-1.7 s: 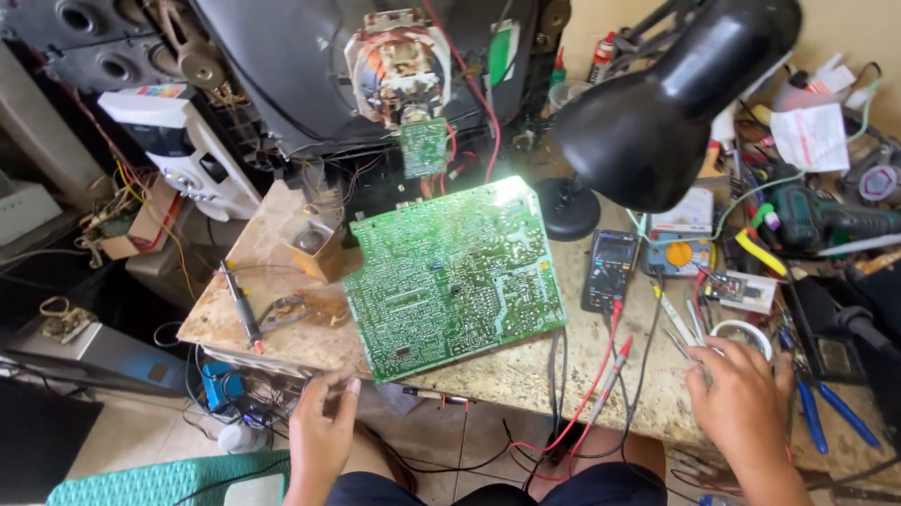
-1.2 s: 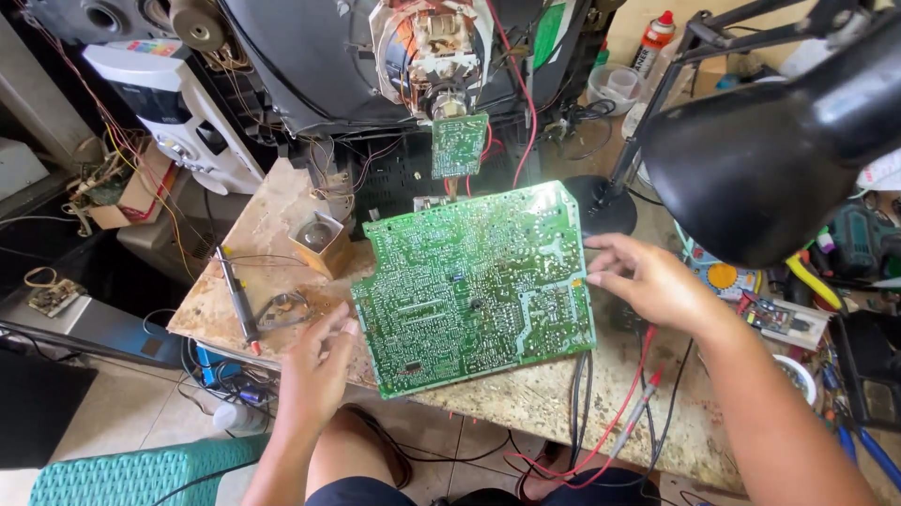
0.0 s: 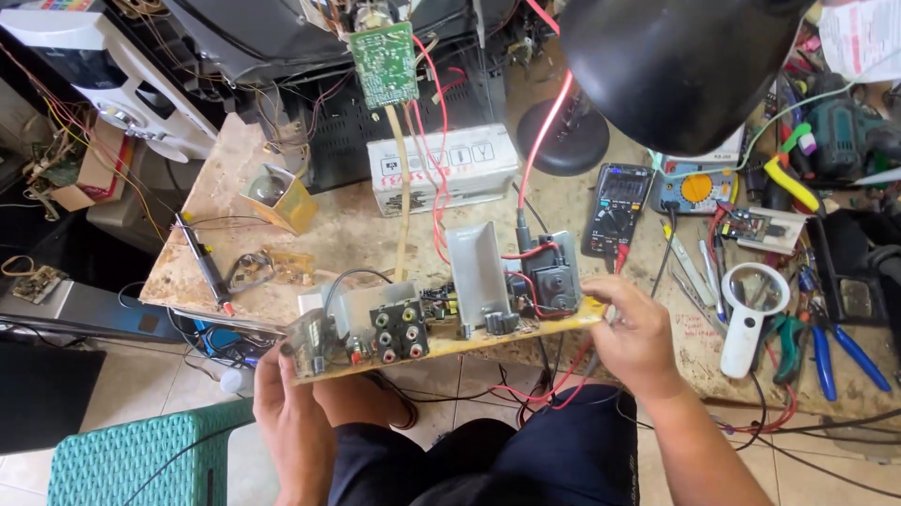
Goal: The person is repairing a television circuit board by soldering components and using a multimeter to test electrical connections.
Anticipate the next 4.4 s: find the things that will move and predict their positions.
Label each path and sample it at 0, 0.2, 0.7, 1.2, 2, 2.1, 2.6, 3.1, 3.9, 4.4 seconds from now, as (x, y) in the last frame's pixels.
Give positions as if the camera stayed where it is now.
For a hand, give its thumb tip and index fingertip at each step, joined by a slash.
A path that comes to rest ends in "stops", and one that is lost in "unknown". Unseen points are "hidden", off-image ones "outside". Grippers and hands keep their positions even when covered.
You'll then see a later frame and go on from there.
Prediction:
large television circuit board: (448, 320) (445, 343) (434, 353) (420, 275) (422, 272) (424, 272) (448, 246) (457, 243) (468, 251) (466, 263)
left hand: (288, 351)/(304, 348) (297, 364)/(299, 347) (316, 380)/(291, 360) (272, 317)/(270, 300) (273, 304)/(259, 300) (270, 306)/(264, 299) (287, 251)/(291, 249) (294, 232)/(310, 239) (296, 255)/(319, 262) (299, 272)/(317, 278)
right hand: (588, 308)/(582, 289) (582, 337)/(584, 308) (553, 358)/(563, 341) (525, 318)/(550, 272) (563, 300)/(545, 269) (559, 301)/(548, 281) (449, 370)/(484, 309) (392, 379)/(400, 314) (398, 399)/(372, 356) (401, 443)/(385, 430)

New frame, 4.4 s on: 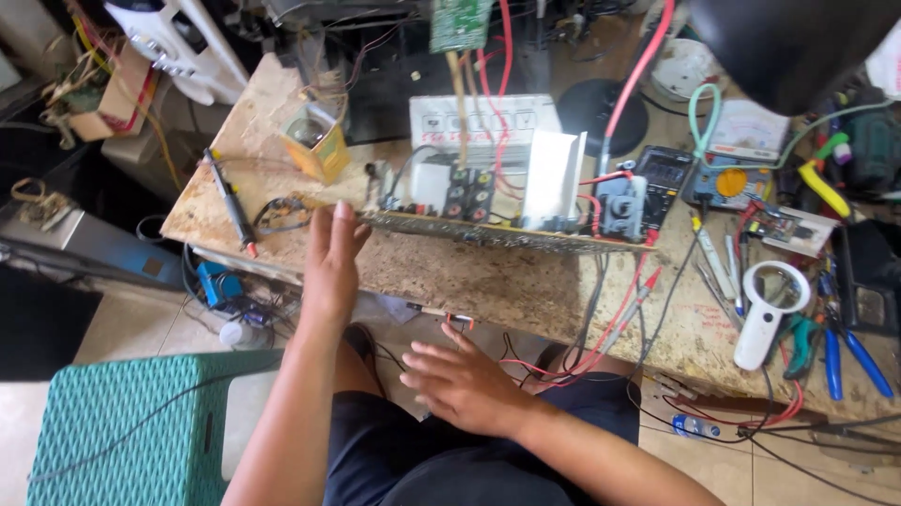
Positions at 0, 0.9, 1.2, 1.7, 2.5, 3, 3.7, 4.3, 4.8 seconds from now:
large television circuit board: (504, 225) (478, 290) (494, 285) (477, 222) (458, 211) (460, 212) stops
multicolored wire bundle with connector: hidden hidden hidden hidden hidden hidden outside (527, 5) (536, 59)
left hand: (344, 209)/(357, 220) (335, 268)/(360, 265) (338, 281)/(352, 255) (331, 233)/(342, 211) (342, 227)/(347, 217) (344, 222)/(352, 213) (333, 233)/(340, 212) (291, 349)/(306, 329) (385, 347)/(386, 335)
right hand: (419, 396)/(403, 381) (628, 300)/(615, 289) (635, 276)/(617, 263) (599, 207)/(593, 179) (571, 177)/(568, 155) (580, 171)/(576, 158) (584, 102)/(568, 93) (514, 25)/(511, 30) (571, 84)/(559, 85)

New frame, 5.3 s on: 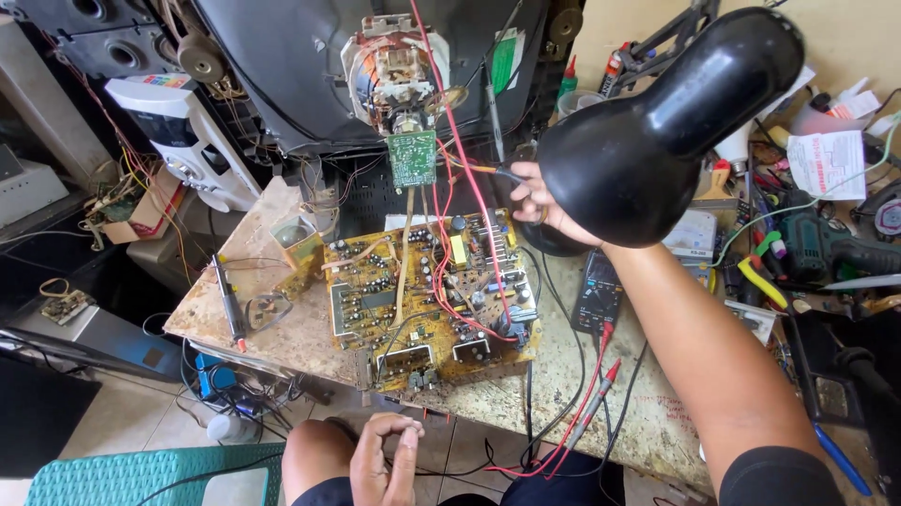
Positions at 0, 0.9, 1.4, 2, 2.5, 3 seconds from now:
multicolored wire bundle with connector: (486, 169) (491, 197) (512, 216) (504, 237) (469, 243) (467, 242)
left hand: (408, 430)/(413, 426) (518, 409)/(519, 412) (421, 303)/(429, 292) (494, 373)/(502, 373) (486, 367)/(494, 372) (486, 371)/(494, 372)
right hand: (536, 197)/(515, 170) (541, 213)/(524, 201) (561, 259)/(556, 251) (569, 293)/(564, 292) (491, 307)/(487, 301) (487, 308)/(481, 300)

